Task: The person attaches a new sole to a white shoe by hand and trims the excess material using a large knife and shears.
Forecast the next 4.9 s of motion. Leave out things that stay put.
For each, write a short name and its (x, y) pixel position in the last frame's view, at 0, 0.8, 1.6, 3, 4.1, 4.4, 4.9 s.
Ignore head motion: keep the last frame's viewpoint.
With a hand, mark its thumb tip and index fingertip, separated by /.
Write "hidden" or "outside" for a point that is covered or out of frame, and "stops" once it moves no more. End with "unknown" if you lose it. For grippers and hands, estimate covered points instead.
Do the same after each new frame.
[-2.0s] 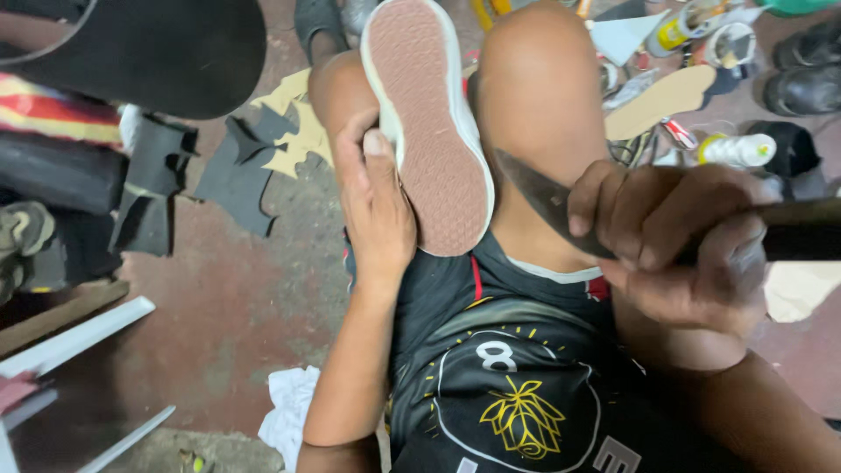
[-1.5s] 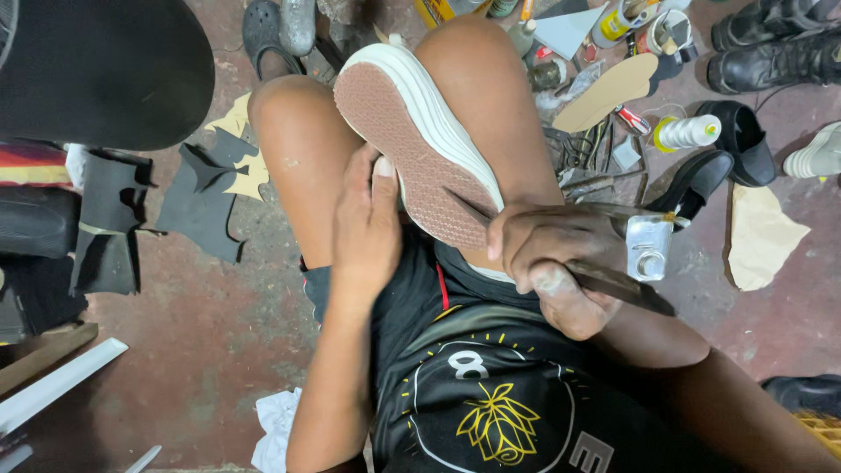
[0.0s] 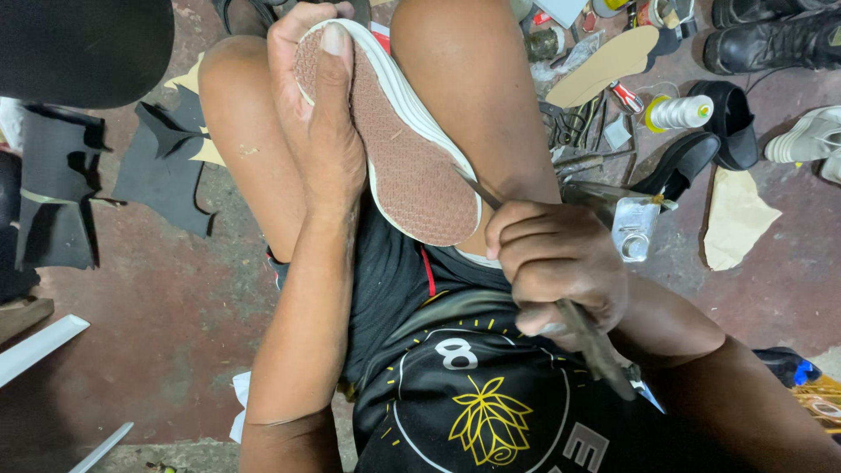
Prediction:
white shoe with brown sole: (392, 135) (396, 133) (400, 129) (411, 127) (408, 123) stops
large curved knife: (545, 282) (527, 278) (517, 259) (529, 257) (514, 247) (527, 261) (524, 239)
left hand: (334, 37)/(336, 24) (339, 39)/(341, 24) (351, 41)/(350, 29) (357, 44)/(358, 33) (348, 40)/(354, 28) (343, 41)/(349, 28) (358, 38)/(354, 26)
right hand: (523, 340)/(537, 297) (483, 341)/(524, 286) (464, 321)/(508, 263) (479, 322)/(518, 262) (469, 330)/(515, 268) (481, 334)/(515, 275) (481, 287)/(499, 252)

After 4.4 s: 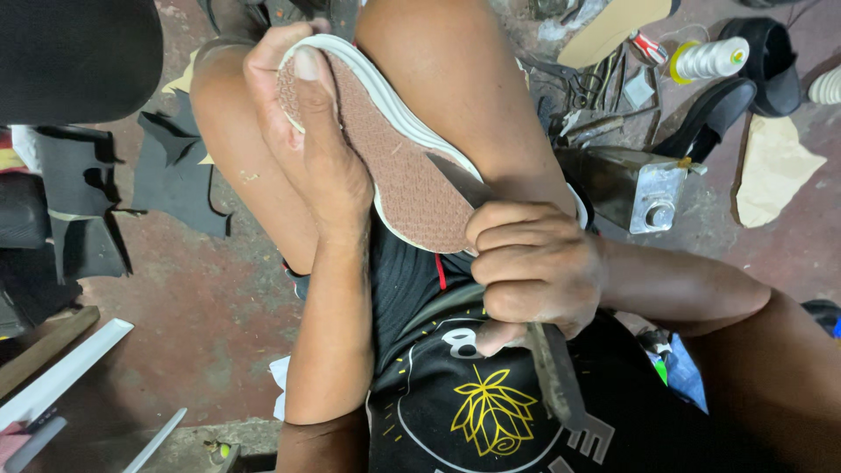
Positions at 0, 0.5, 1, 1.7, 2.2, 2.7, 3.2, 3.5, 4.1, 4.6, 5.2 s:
white shoe with brown sole: (386, 145) (384, 142) (380, 149) (390, 149) (388, 141) (385, 142) (389, 144) (389, 145) (387, 139) (402, 152) (370, 149)
large curved knife: (523, 282) (515, 270) (542, 255) (519, 276) (590, 221) (532, 276) (528, 272) (535, 279) (602, 180) (686, 168) (661, 169)
left hand: (308, 65)/(316, 45) (324, 60)/(321, 43) (313, 56)/(315, 41) (312, 58)/(319, 42) (310, 62)/(317, 39) (302, 58)/(316, 37) (303, 58)/(314, 37) (305, 61)/(315, 39) (299, 57)/(311, 35) (372, 155)/(380, 110) (409, 206)/(409, 192)
right hand: (478, 363)/(512, 298) (468, 328)/(491, 279) (515, 299)/(517, 273) (478, 357)/(510, 292) (569, 271)/(562, 251) (491, 352)/(526, 293) (479, 352)/(512, 288) (483, 354)/(528, 295) (618, 195)/(569, 218) (741, 167)/(670, 192) (710, 148)/(653, 187)

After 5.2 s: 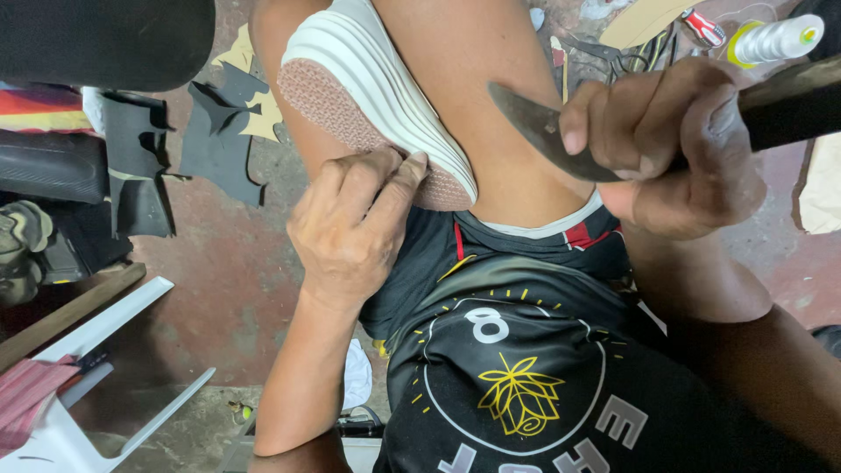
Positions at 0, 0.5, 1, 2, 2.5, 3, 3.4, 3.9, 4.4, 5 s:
white shoe with brown sole: (377, 112) (371, 113) (437, 98) (402, 151) (398, 148) (404, 147) (408, 150) (400, 157) stops
large curved knife: (670, 138) (644, 204) (606, 149) (472, 181) (453, 224) (453, 232) (456, 234) (444, 243) (436, 234) (435, 234)
left hand: (413, 174)/(413, 158) (381, 170)/(360, 173) (385, 164)/(402, 179) (383, 205)/(375, 208) (369, 202)/(365, 203) (376, 208)/(376, 213) (373, 206)/(378, 214) (367, 210)/(375, 219) stops
right hand: (721, 112)/(663, 160) (689, 148)/(620, 191) (748, 125)/(562, 107) (433, 164)/(429, 119) (432, 212)/(420, 192) (429, 222)/(419, 205) (437, 226)/(424, 208) (423, 231)/(411, 219) (420, 223)/(408, 191) (419, 226)/(404, 188)

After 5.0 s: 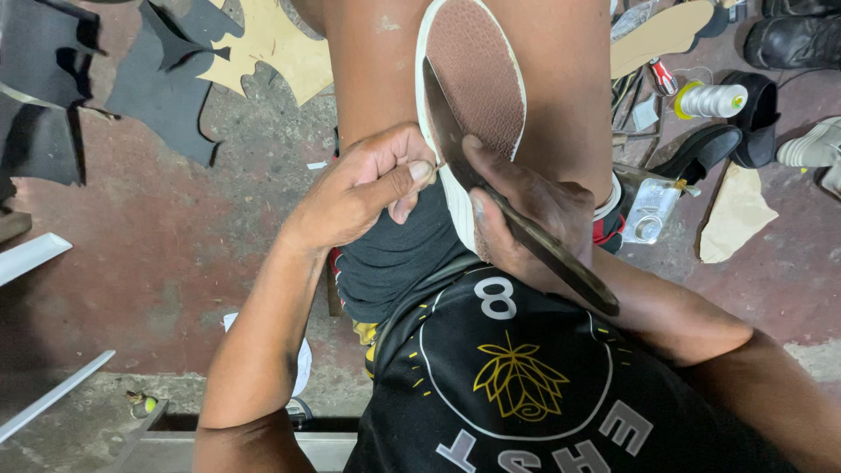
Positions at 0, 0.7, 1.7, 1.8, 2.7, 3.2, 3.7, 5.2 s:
large curved knife: (497, 204) (503, 195) (512, 179) (512, 179) (502, 196) (514, 220) (500, 196) (492, 201)
left hand: (424, 168)/(426, 177) (419, 165)/(425, 176) (458, 187)/(422, 162) (443, 176)/(420, 164) (426, 160)/(425, 179) (418, 156)/(423, 176) (403, 139)/(418, 160) (403, 137)/(412, 161)
right hand: (476, 195)/(478, 150) (482, 188)/(483, 142) (487, 165)/(486, 101) (487, 165)/(485, 103) (480, 191)/(489, 131) (490, 205)/(495, 151) (476, 181)/(482, 124) (475, 184)/(479, 134)

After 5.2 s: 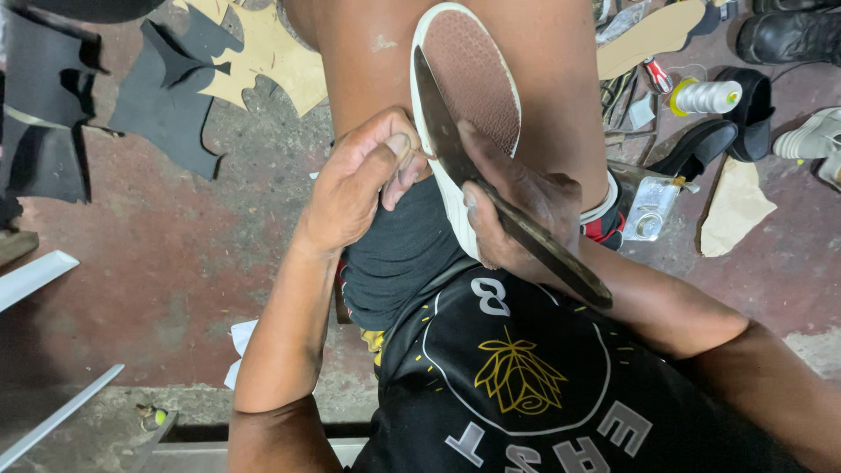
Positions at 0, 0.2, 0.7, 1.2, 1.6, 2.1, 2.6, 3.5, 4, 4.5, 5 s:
white shoe with brown sole: (468, 121) (470, 120) (470, 127) (466, 126) (465, 127) (466, 124) (466, 128) (468, 132) (468, 134) (476, 112) (504, 92)
large curved knife: (489, 200) (488, 188) (498, 196) (500, 191) (503, 188) (492, 165) (517, 181) (488, 183) (595, 125) (693, 109) (693, 108)
left hand: (400, 142)/(410, 165) (397, 134)/(406, 163) (393, 136)/(407, 164) (389, 135)/(400, 165) (385, 139)/(402, 159) (376, 138)/(384, 165) (359, 129)/(375, 155) (345, 128)/(356, 155) (293, 130)/(290, 129) (429, 100)/(396, 55) (496, 106)/outside
right hand: (472, 184)/(473, 135) (466, 178)/(469, 123) (481, 187)/(481, 133) (484, 184)/(483, 128) (477, 176)/(471, 120) (466, 167)/(465, 106) (489, 171)/(482, 114) (464, 179)/(460, 123) (634, 96)/(566, 67) (805, 87)/(677, 57) (774, 86)/(667, 70)

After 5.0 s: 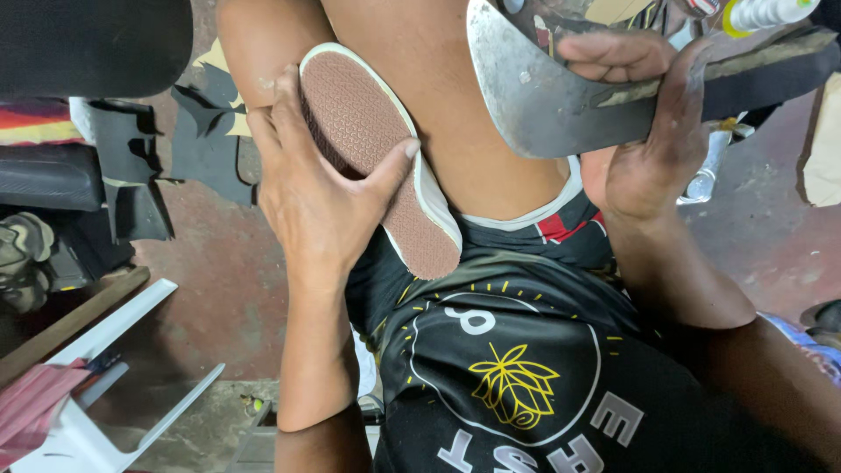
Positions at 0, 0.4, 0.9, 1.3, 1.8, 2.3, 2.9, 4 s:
white shoe with brown sole: (381, 158) (395, 158) (365, 197) (354, 191) (368, 187) (364, 185) (327, 205) (304, 213)
large curved knife: (624, 112) (629, 102) (560, 165) (537, 259) (478, 314) (457, 308) (442, 207) (407, 193)
left hand: (411, 150)/(281, 65) (402, 138)/(303, 50) (291, 194)/(247, 155) (309, 192)/(289, 163) (354, 194)/(296, 159) (360, 195)/(249, 167) (336, 188)/(217, 173) (342, 181)/(214, 162)
right hand: (712, 74)/(590, 73) (668, 75)/(579, 72) (667, 135)/(542, 171) (512, 270)/(530, 281) (441, 345)/(471, 308) (410, 342)/(450, 303) (423, 197)/(397, 135) (371, 181)/(338, 121)

